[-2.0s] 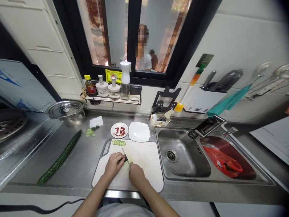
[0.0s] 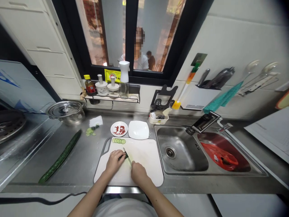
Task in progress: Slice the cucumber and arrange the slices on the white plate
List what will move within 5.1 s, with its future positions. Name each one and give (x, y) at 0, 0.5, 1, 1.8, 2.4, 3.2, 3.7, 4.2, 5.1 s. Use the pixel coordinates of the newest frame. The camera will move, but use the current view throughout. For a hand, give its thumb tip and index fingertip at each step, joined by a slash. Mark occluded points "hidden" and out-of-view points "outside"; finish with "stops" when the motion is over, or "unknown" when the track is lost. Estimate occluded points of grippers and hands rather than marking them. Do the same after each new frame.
kitchen knife with black handle: (129, 159) (136, 161) (146, 156) (145, 161) (146, 161) (145, 153) (137, 153) (131, 156) (130, 158)
round cucumber slice: hidden hidden (131, 149) (125, 143) stops
left hand: (125, 155)/(126, 155) (125, 155)/(125, 154) (126, 146)/(126, 143) (124, 143)/(124, 142) (123, 141)/(123, 141) (118, 147)/(119, 146) (123, 153)/(124, 153) (124, 155)/(125, 154) (125, 155)/(125, 156)
right hand: (136, 169)/(132, 166) (142, 167)/(139, 167) (146, 157)/(141, 150) (149, 163)/(144, 157) (150, 164)/(145, 157) (147, 156)/(144, 157) (140, 157)/(138, 159) (135, 161)/(134, 163) (136, 164)/(133, 163)

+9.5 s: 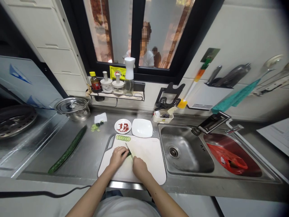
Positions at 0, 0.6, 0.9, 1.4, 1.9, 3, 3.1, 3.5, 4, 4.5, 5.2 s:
kitchen knife with black handle: (131, 154) (132, 156) (134, 160) (131, 155) (134, 161) (149, 155) (149, 155) (149, 157) (148, 160) (151, 160) (148, 158)
round cucumber slice: hidden hidden hidden hidden hidden (135, 149) (135, 149) (134, 151) (129, 141) stops
left hand: (128, 151)/(128, 152) (128, 151)/(128, 152) (128, 151)/(128, 152) (128, 151)/(128, 153) (128, 151)/(129, 152) (126, 142)/(127, 141) (129, 145)/(130, 142) (134, 150)/(134, 149) (129, 141)/(129, 140) (127, 139)/(129, 137) (127, 140)/(127, 140)
right hand: (137, 163)/(134, 161) (138, 165)/(134, 163) (139, 169)/(136, 167) (137, 163)/(134, 161) (142, 170)/(138, 168) (153, 157)/(147, 150) (153, 157)/(147, 149) (151, 158)/(146, 151) (152, 163)/(147, 156) (154, 163)/(150, 158) (151, 161)/(148, 159)

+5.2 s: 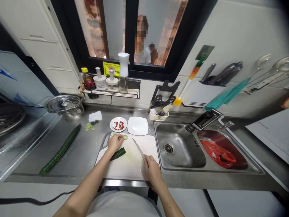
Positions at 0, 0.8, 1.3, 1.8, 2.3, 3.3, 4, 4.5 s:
kitchen knife with black handle: (143, 156) (143, 154) (142, 152) (142, 153) (141, 153) (140, 151) (134, 154) (129, 156)
short cut cucumber piece: (118, 154) (117, 153) (95, 142) (96, 140) (95, 143) stops
round cucumber slice: (126, 137) (126, 137) (126, 137) (126, 137) (126, 137) (122, 146) (118, 146) (118, 146)
left hand: (122, 138)/(122, 138) (119, 156)/(120, 147) (100, 142)/(96, 137) (100, 140)/(96, 137) (120, 141)/(120, 137) (119, 146)/(121, 144) (114, 145)/(115, 141) (114, 145)/(114, 142)
right hand: (146, 158)/(143, 156) (145, 157)/(143, 159) (144, 158)/(143, 155) (144, 158)/(143, 155) (144, 159)/(142, 156) (142, 157)/(140, 156) (139, 159)/(137, 158) (136, 160)/(133, 159)

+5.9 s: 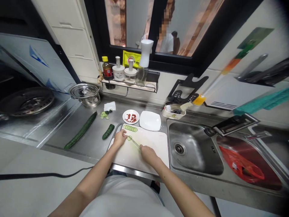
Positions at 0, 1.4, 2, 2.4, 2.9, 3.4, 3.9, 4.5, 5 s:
kitchen knife with black handle: (138, 146) (140, 146) (149, 151) (149, 151) (148, 150) (150, 151) (150, 152) (140, 155) (140, 154)
round cucumber slice: (135, 130) (135, 130) (135, 130) (135, 130) (135, 130) (136, 129) (135, 132) (130, 142) (130, 142)
round cucumber slice: (129, 138) (129, 138) (130, 138) (126, 133) (125, 133) hidden hidden (125, 133) (125, 133)
left hand: (126, 136)/(126, 133) (127, 136)/(127, 133) (128, 136)/(129, 136) (123, 132)/(125, 131) (122, 132)/(123, 131) (135, 130)/(135, 128) (134, 132)/(134, 131) (126, 141)/(127, 139) (127, 139)/(126, 138)
right hand: (144, 151)/(141, 150) (147, 149)/(144, 149) (153, 157)/(151, 156) (153, 157)/(151, 157) (153, 156)/(151, 155) (154, 157)/(152, 156) (155, 158)/(152, 158) (147, 162)/(144, 161) (147, 162)/(143, 160)

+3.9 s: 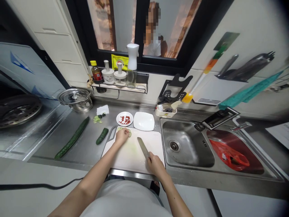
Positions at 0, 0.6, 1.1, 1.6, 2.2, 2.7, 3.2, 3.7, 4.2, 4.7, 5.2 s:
kitchen knife with black handle: (145, 152) (136, 156) (135, 155) (133, 152) (134, 153) (133, 151) (136, 151) (143, 155) (144, 153) stops
round cucumber slice: (129, 134) (125, 144) (125, 144) (125, 144) (125, 144) (125, 144) (125, 144) (126, 144) (120, 137) (119, 136) hidden
left hand: (128, 133)/(129, 133) (121, 143)/(122, 141) (121, 142)/(121, 141) (122, 141)/(121, 141) (122, 141)/(121, 141) (122, 141)/(121, 141) (122, 141)/(121, 141) (124, 144)/(125, 143) (118, 137)/(119, 138) (120, 135)/(121, 133) (128, 132)/(128, 130)
right hand: (150, 157)/(148, 157) (143, 162)/(140, 161) (143, 162)/(139, 160) (140, 159)/(137, 157) (142, 161)/(139, 159) (140, 157)/(137, 157) (143, 155)/(140, 155) (146, 160)/(144, 159) (147, 159)/(145, 157) stops

